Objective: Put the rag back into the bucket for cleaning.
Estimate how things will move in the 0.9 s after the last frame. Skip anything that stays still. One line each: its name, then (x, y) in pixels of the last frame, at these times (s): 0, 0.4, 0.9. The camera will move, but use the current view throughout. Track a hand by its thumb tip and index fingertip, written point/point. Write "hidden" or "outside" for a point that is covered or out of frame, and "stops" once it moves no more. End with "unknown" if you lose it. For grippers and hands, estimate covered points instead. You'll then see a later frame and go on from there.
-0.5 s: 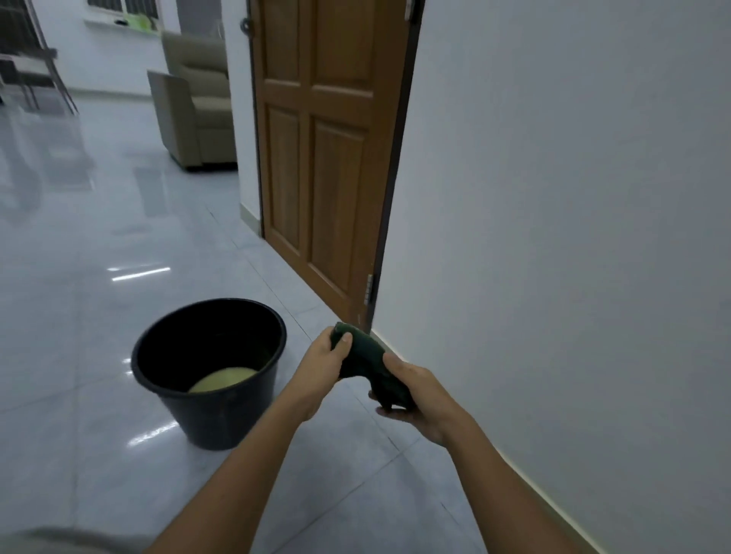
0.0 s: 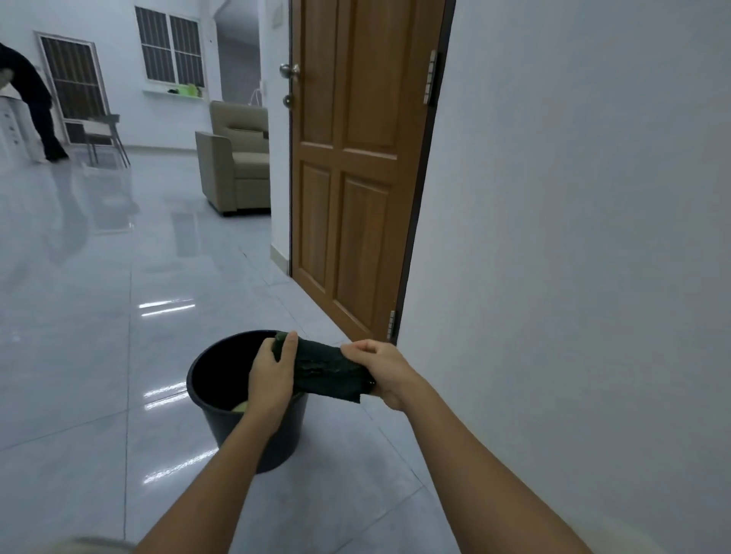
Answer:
dark green rag: (324, 369) (310, 337) (313, 358)
left hand: (290, 329)/(298, 343) (279, 307)/(283, 316) (293, 348)/(294, 350)
right hand: (338, 348)/(339, 354) (330, 321)/(328, 324) (341, 339)/(337, 346)

